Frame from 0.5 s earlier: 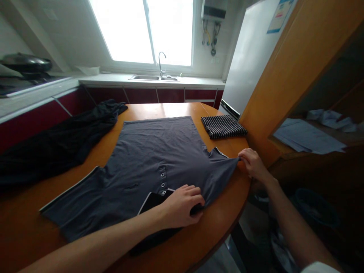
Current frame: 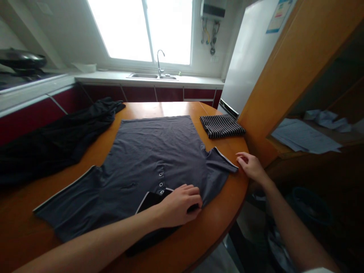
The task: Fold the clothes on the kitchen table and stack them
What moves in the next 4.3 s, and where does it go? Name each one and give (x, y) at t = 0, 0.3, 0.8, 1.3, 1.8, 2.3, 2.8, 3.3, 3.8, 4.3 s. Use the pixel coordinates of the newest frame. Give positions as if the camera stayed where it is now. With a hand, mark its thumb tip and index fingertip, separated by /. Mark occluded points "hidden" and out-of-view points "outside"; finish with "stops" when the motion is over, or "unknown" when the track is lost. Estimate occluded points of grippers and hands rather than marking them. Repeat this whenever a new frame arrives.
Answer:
gray polo shirt with black collar: (158, 162) (158, 162) (158, 163) (158, 162) (160, 163) (162, 165) (164, 166) (166, 170) (165, 170) (164, 164)
left hand: (197, 209)/(198, 211) (198, 210)/(199, 210) (201, 210)/(202, 210) (202, 210)/(202, 211) (202, 218)/(202, 210) (160, 153)/(160, 143) (158, 138)/(161, 132) (160, 128)/(161, 123) (157, 126)/(157, 121) (126, 129)/(126, 127)
right hand: (237, 160)/(235, 159) (227, 159)/(227, 159) (225, 153)/(225, 149) (221, 171)/(223, 160) (196, 161)/(198, 149) (172, 156)/(171, 146) (163, 140)/(162, 133) (164, 128)/(164, 123) (165, 124)/(166, 119) (170, 124)/(171, 119)

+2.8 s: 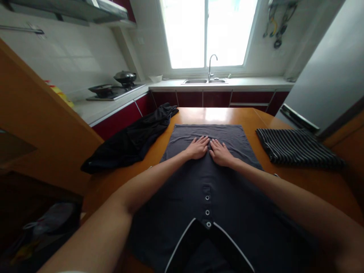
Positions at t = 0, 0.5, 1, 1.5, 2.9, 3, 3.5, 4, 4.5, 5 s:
left hand: (206, 146)/(208, 139) (208, 135)/(209, 130) (205, 132)/(205, 126) (179, 133)/(179, 130) (163, 168)/(162, 167) (162, 171)/(160, 172) (164, 171)/(159, 175) (153, 230)/(156, 222) (135, 232)/(137, 238) (165, 198)/(169, 179)
right hand: (211, 150)/(210, 141) (212, 135)/(211, 129) (213, 131)/(214, 125) (220, 132)/(221, 127) (173, 186)/(171, 171) (174, 188)/(170, 173) (176, 185)/(171, 177) (174, 185)/(170, 184) stops

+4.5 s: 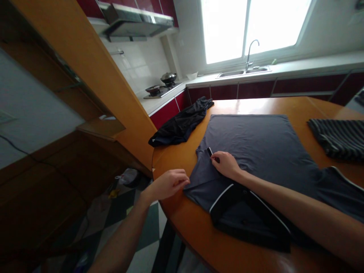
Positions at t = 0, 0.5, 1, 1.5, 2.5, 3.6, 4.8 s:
left hand: (189, 180)/(188, 185) (205, 168)/(208, 155) (194, 158)/(196, 149) (200, 148)/(199, 151) (201, 144)/(197, 150) (208, 158)/(206, 146) (214, 204)/(226, 187)
right hand: (213, 160)/(210, 161) (214, 159)/(209, 159) (215, 158)/(210, 158) (211, 162)/(206, 157) (212, 162)/(207, 158) (211, 160)/(207, 153) (210, 160)/(203, 156)

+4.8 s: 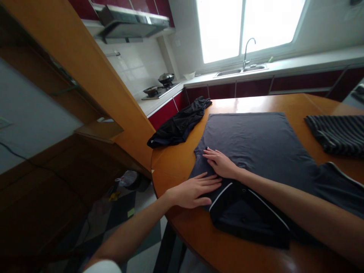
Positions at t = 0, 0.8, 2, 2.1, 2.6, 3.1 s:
left hand: (213, 204)/(225, 185) (191, 190)/(202, 183) (201, 163)/(203, 151) (201, 161)/(201, 151) (209, 137)/(215, 132) (206, 137)/(212, 135)
right hand: (209, 159)/(202, 156) (211, 161)/(202, 158) (209, 161)/(203, 155) (209, 161)/(203, 154) (209, 161)/(204, 154) (214, 156)/(209, 155)

